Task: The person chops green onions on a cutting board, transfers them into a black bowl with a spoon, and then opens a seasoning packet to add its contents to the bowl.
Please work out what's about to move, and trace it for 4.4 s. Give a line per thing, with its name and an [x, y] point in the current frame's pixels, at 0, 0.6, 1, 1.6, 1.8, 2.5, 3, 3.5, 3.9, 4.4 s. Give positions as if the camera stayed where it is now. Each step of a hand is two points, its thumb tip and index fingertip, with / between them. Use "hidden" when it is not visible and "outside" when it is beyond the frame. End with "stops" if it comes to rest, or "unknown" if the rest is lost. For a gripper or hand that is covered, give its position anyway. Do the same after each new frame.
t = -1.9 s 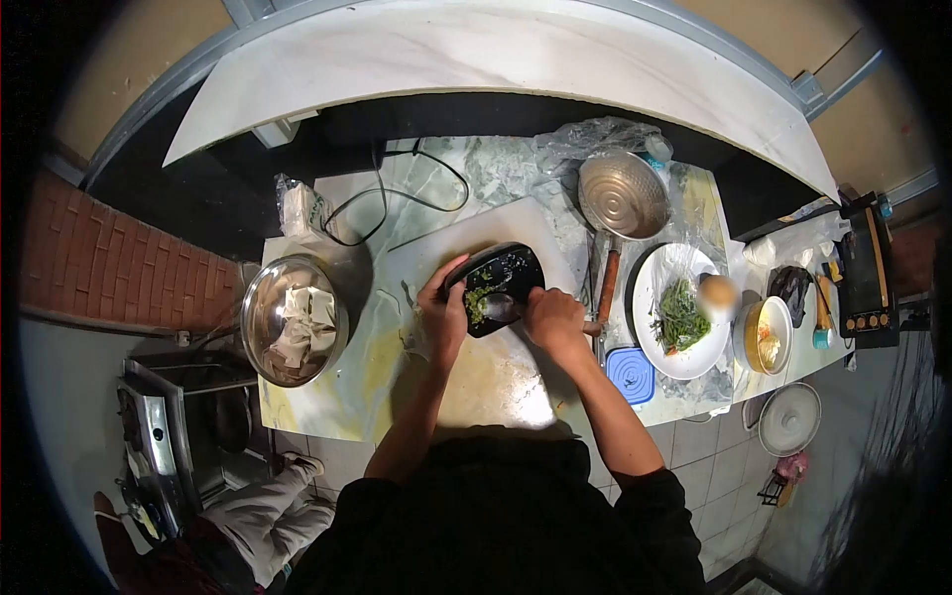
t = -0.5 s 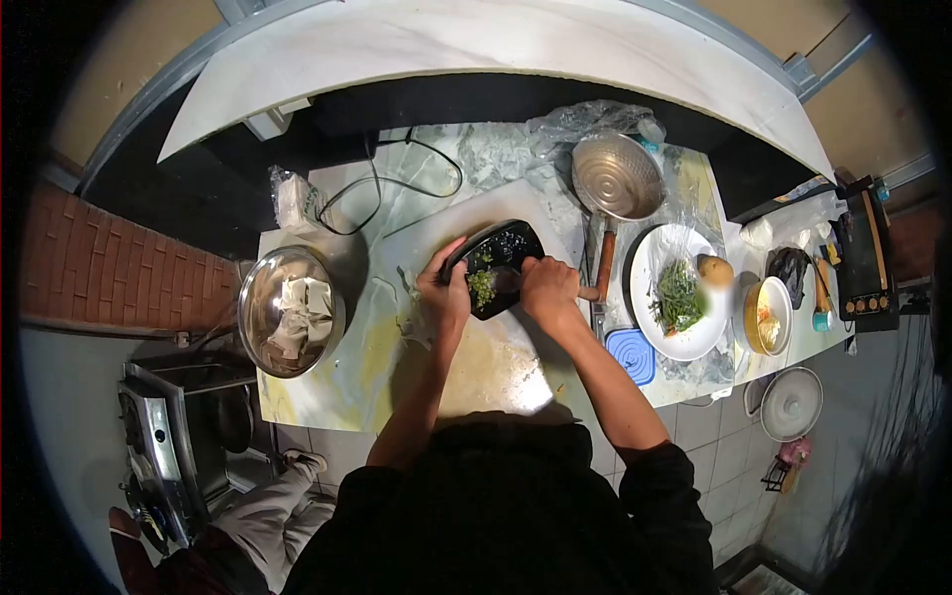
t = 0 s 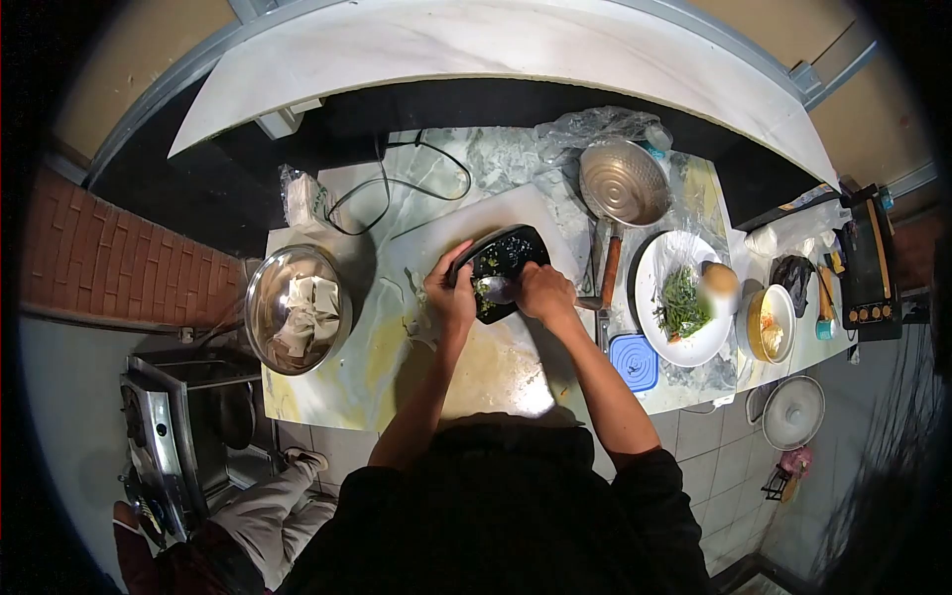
metal spoon: [515, 292] [513, 288] [509, 288] [514, 283] [519, 291] [515, 286] [513, 302] [537, 292] [527, 297] [519, 295]
right hand: [520, 288]/[529, 281] [523, 282]/[524, 277] [519, 278]/[521, 275] [527, 282]/[526, 274] [533, 282]/[534, 279] [524, 279]/[526, 279] [519, 286]/[522, 290] [549, 288]/[550, 283] [538, 289]/[541, 285] [529, 290]/[528, 281]

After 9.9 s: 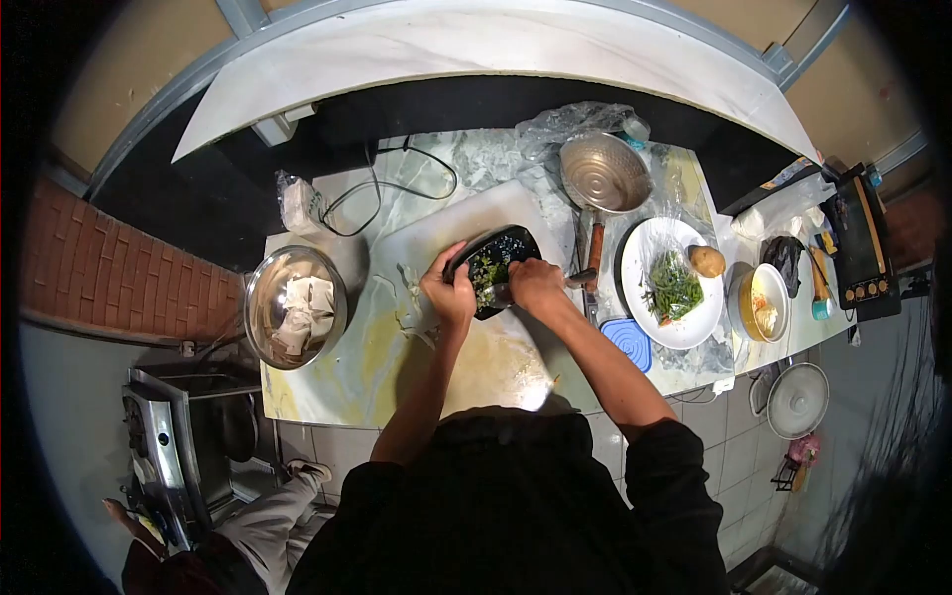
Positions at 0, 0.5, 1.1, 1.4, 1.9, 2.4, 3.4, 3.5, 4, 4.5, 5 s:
metal spoon: [509, 292] [510, 285] [512, 286] [525, 283] [520, 270] [517, 285] [523, 278] [521, 284] [521, 279] [516, 284] [519, 296]
right hand: [515, 282]/[517, 280] [521, 274]/[520, 273] [523, 277]/[524, 275] [537, 274]/[540, 273] [525, 258]/[535, 267] [528, 275]/[529, 273] [532, 274]/[535, 268] [536, 282]/[535, 276] [531, 278]/[533, 272] [516, 282]/[527, 276] [531, 288]/[534, 288]

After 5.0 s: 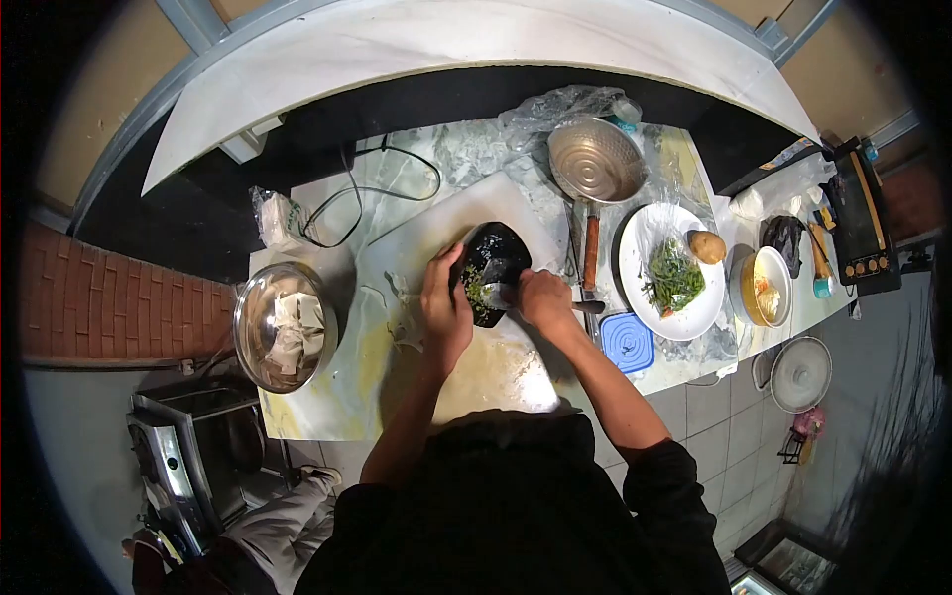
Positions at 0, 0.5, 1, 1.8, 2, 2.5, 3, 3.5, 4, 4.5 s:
metal spoon: [513, 297] [505, 285] [499, 283] [498, 288] [501, 282] [500, 293] [508, 281] [507, 282] [503, 282] [494, 281]
left hand: [452, 281]/[456, 245] [449, 279]/[456, 243] [444, 278]/[452, 240] [451, 277]/[464, 243] [450, 271]/[459, 238] [452, 256]/[455, 236] [459, 256]/[458, 236] [459, 250]/[460, 230] [456, 250]/[456, 230] [449, 248]/[449, 230]
right hand: [526, 289]/[528, 287] [514, 275]/[515, 274] [504, 267]/[514, 274] [512, 271]/[514, 275] [507, 274]/[515, 273] [508, 280]/[513, 283] [517, 275]/[524, 270] [514, 265]/[520, 272] [514, 275]/[517, 271] [506, 271]/[509, 269]

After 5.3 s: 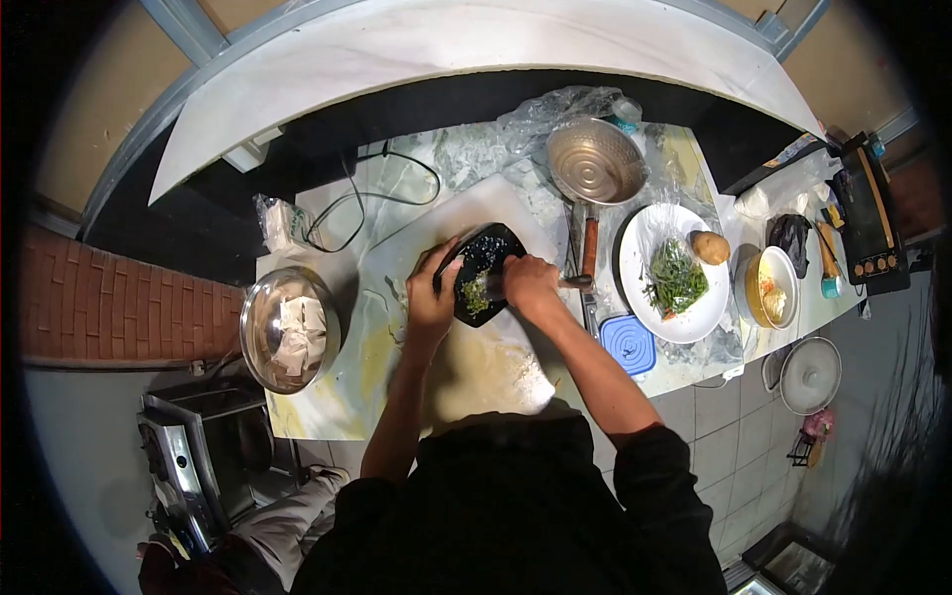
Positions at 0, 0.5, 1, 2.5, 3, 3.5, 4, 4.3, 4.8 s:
black square bowl: [480, 274] [478, 276] [475, 272] [458, 245] stops
metal spoon: [501, 287] [509, 283] [505, 280] [503, 251] stops
black plastic bag: [788, 238] [788, 238] [788, 238] [788, 238] [788, 238] [788, 238] [791, 255] [798, 257] [809, 256]
left hand: [454, 261]/[454, 241] [450, 263]/[448, 244] [442, 254]/[442, 238] [531, 269]/[520, 251] [803, 376]/[805, 367] [814, 285]/[812, 266] [813, 274]/[807, 276] [825, 277]/[824, 282] [840, 269]/[841, 253]
right hand: [512, 278]/[514, 274] [523, 276]/[524, 271] [516, 270]/[520, 271] [647, 304]/[653, 296] [797, 394]/[796, 391] [813, 365]/[813, 362] [818, 298]/[820, 285] [812, 281]/[806, 270] [823, 279]/[826, 259]

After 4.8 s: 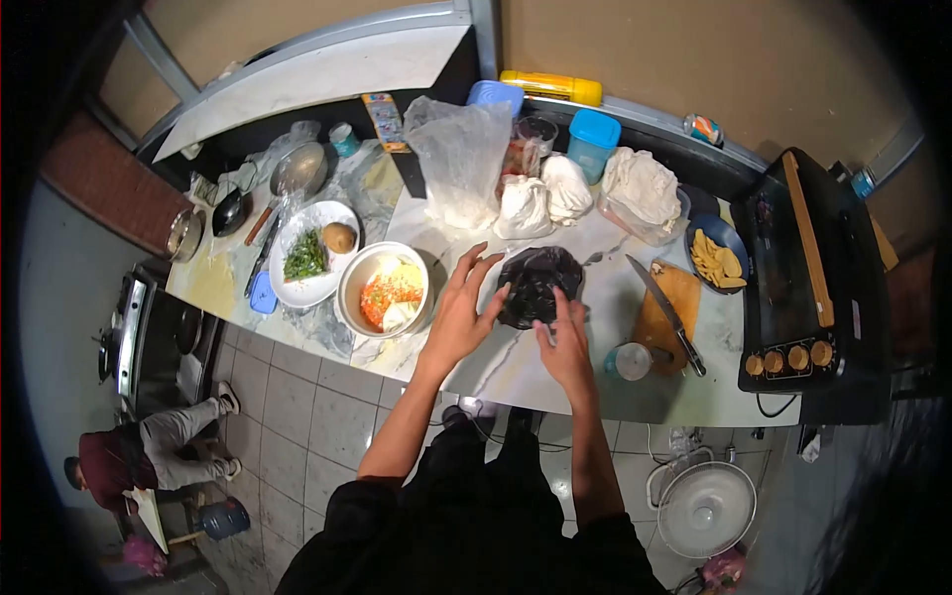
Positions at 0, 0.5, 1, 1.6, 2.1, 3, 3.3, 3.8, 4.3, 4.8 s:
black square bowl: [231, 213] [231, 213] [231, 213] [231, 213] [231, 213] [224, 210] [265, 284] [320, 436] [307, 410] [243, 340]
metal spoon: [229, 216] [229, 216] [229, 216] [229, 216] [229, 216] [240, 219] [280, 303] [334, 454] [330, 427] [262, 350]
left hand: [504, 290]/[501, 258] [344, 364]/[365, 376] [253, 394]/[267, 390] [206, 299]/[216, 293] [212, 234]/[213, 234] [207, 233]/[208, 220] [242, 290]/[251, 267] [276, 423]/[287, 400] [274, 408]/[283, 391] [217, 347]/[225, 334]
right hand: [541, 322]/[560, 292] [467, 345]/[478, 331] [248, 365]/[250, 359] [214, 273]/[215, 267] [231, 242]/[235, 233] [234, 268]/[242, 262] [247, 335]/[272, 322] [329, 474]/[338, 456] [321, 439]/[334, 425] [255, 348]/[266, 351]

